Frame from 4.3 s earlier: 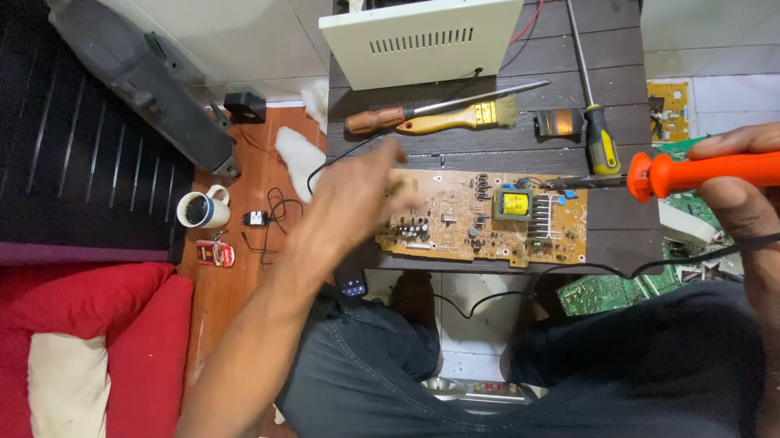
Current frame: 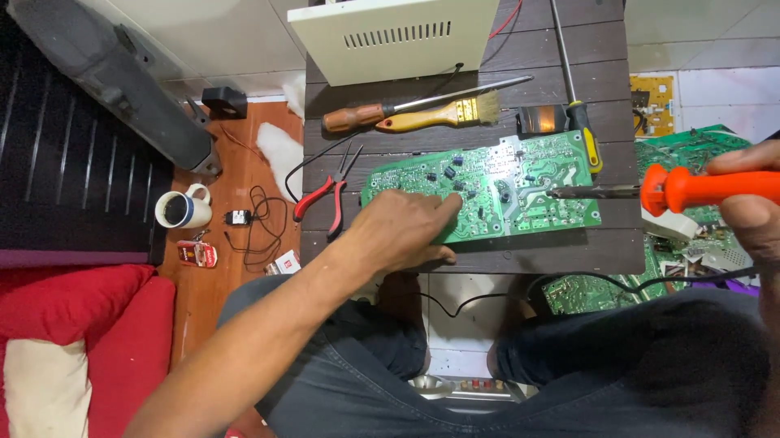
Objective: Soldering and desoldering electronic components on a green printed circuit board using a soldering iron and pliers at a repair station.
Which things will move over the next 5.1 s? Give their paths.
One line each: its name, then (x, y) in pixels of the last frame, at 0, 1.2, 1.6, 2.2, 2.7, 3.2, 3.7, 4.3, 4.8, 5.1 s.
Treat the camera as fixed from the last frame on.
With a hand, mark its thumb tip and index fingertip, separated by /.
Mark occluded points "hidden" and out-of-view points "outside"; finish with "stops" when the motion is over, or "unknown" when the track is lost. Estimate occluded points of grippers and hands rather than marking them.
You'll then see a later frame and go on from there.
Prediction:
orange soldering iron: (689, 190) (645, 185) (646, 179) (674, 170) (683, 169) (680, 169) (666, 175) (660, 177) stops
green printed circuit board: (483, 192) (467, 188) (467, 188) (472, 187) stops
left hand: (454, 261)/(438, 219) (402, 173)/(413, 166) (447, 179)/(431, 196) (468, 165)/(480, 168) (493, 156)/(493, 148) (510, 167)/(517, 161) (516, 187)/(522, 180) (514, 191)/(521, 184) stops
right hand: (729, 190)/(713, 162) (677, 182)/(669, 161) (669, 172)/(669, 151) (688, 161)/(693, 149) (679, 160)/(687, 154) (667, 163)/(686, 151) (656, 172)/(679, 148) (650, 174)/(676, 150) (652, 174)/(668, 153) (652, 176)/(675, 153)

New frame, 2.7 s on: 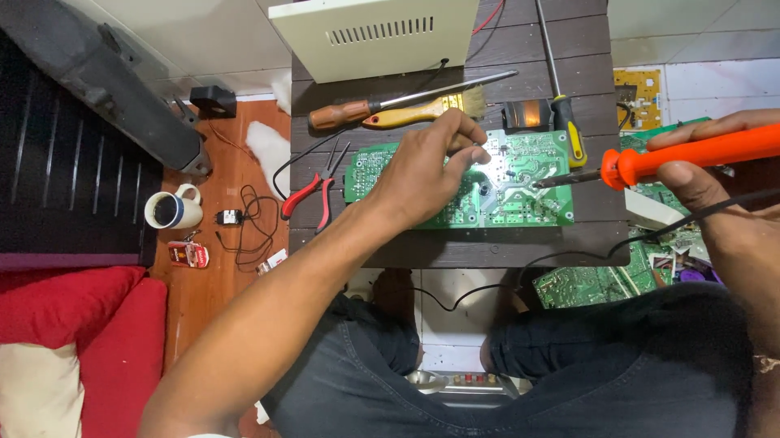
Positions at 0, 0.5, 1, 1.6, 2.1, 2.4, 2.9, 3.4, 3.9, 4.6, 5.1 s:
orange soldering iron: (664, 162) (661, 162) (647, 169) (642, 170) (638, 172) (640, 171) (639, 176) (637, 186) (638, 188) (632, 202) (621, 214)
left hand: (477, 152)/(478, 144) (495, 162)/(502, 156) (502, 183)/(507, 176) (500, 186)/(507, 180) stops
right hand: (660, 154)/(668, 147) (647, 157)/(667, 144) (637, 166)/(659, 141) (632, 167)/(657, 143) (634, 168)/(649, 146) (634, 170)/(655, 146) (634, 171)/(652, 153) (634, 189)/(649, 168) (638, 200)/(652, 176) (637, 211)/(640, 200) (634, 222)/(626, 213)

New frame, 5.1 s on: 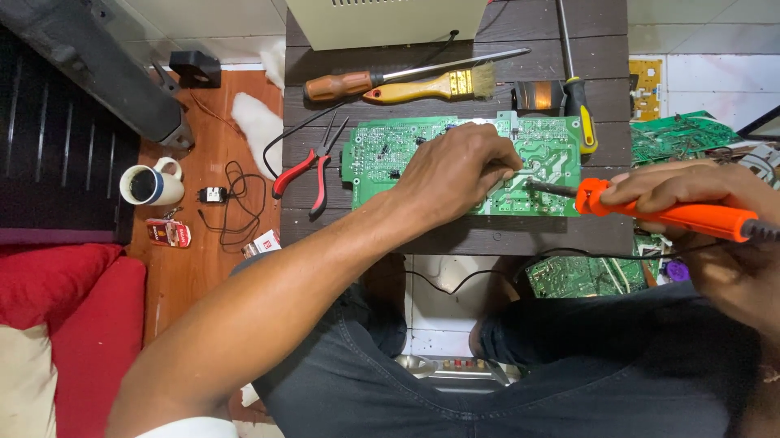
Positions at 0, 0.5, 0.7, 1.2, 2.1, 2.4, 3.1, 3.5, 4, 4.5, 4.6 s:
right hand: (654, 213)/(646, 204) (654, 219)/(650, 201) (666, 209)/(646, 203) (650, 214)/(648, 198) (659, 204)/(662, 189) (663, 203)/(658, 189) (646, 212)/(644, 203) (643, 215)/(644, 202) (651, 208)/(659, 195) (652, 210)/(656, 195) (648, 209)/(650, 198)

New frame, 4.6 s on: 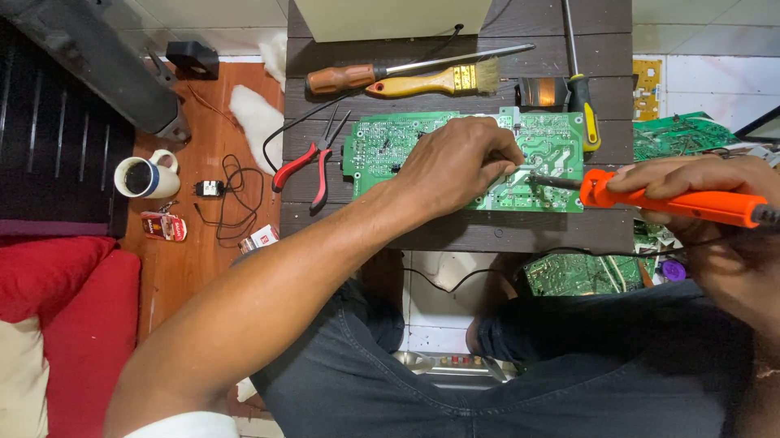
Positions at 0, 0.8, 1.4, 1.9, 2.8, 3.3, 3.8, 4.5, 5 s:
left hand: (512, 166)/(514, 165) (513, 166)/(515, 163) (514, 167)/(516, 163) (514, 166)/(514, 164) (516, 168)/(516, 165) (517, 174)/(518, 169) (520, 178)/(520, 172) stops
right hand: (652, 206)/(655, 195) (649, 199)/(657, 191) (655, 196)/(661, 192) (661, 199)/(667, 183) (660, 197)/(657, 193) (654, 199)/(659, 192) (661, 197)/(670, 181) stops

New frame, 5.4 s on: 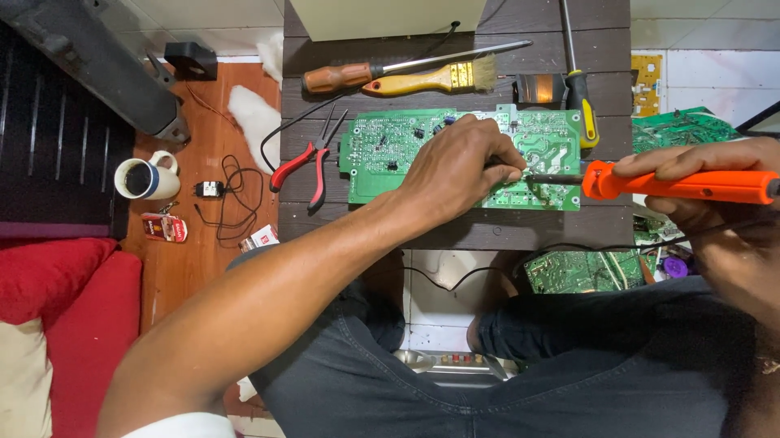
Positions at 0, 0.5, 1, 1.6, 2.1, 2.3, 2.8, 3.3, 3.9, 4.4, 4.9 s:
left hand: (520, 176)/(515, 171) (520, 173)/(515, 172) (520, 179)/(513, 171) (519, 175)/(511, 171) (519, 176)/(514, 169) (519, 175)/(512, 171) (517, 176)/(512, 171) (517, 178)/(512, 170) (516, 178)/(511, 170) (517, 177)/(511, 170) (521, 164)/(516, 149)
right hand: (660, 198)/(665, 175) (659, 192)/(665, 172) (654, 188)/(669, 170) (664, 192)/(668, 171) (665, 190)/(672, 170) (666, 194)/(667, 172) (660, 191)/(665, 171) (654, 190)/(665, 171) (670, 188)/(669, 172) (651, 190)/(664, 170) (670, 185)/(689, 166)

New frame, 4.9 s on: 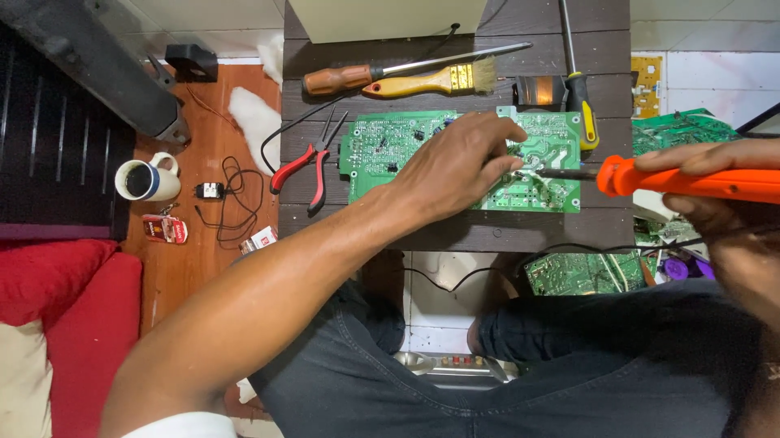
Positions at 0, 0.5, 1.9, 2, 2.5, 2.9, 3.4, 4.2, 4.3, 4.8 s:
orange soldering iron: (662, 179) (682, 165) (708, 135) (705, 132) (698, 120) (679, 121) (648, 121) (617, 100) (626, 93) (631, 103)
left hand: (521, 166)/(516, 151) (455, 80)/(463, 71) (461, 121)/(458, 122) (459, 121)/(460, 122) (472, 128)/(476, 121) (473, 130)/(479, 123) (453, 128)/(463, 122) (438, 111)/(440, 109) (435, 108)/(439, 106) (419, 108)/(424, 109)
right hand: (669, 186)/(688, 168) (714, 177)/(733, 149) (744, 145)/(766, 117) (738, 139)/(750, 113) (734, 113)/(747, 89) (695, 112)/(728, 86) (651, 119)/(682, 87) (612, 99)/(637, 70) (621, 94)/(654, 62) (647, 99)/(678, 68)

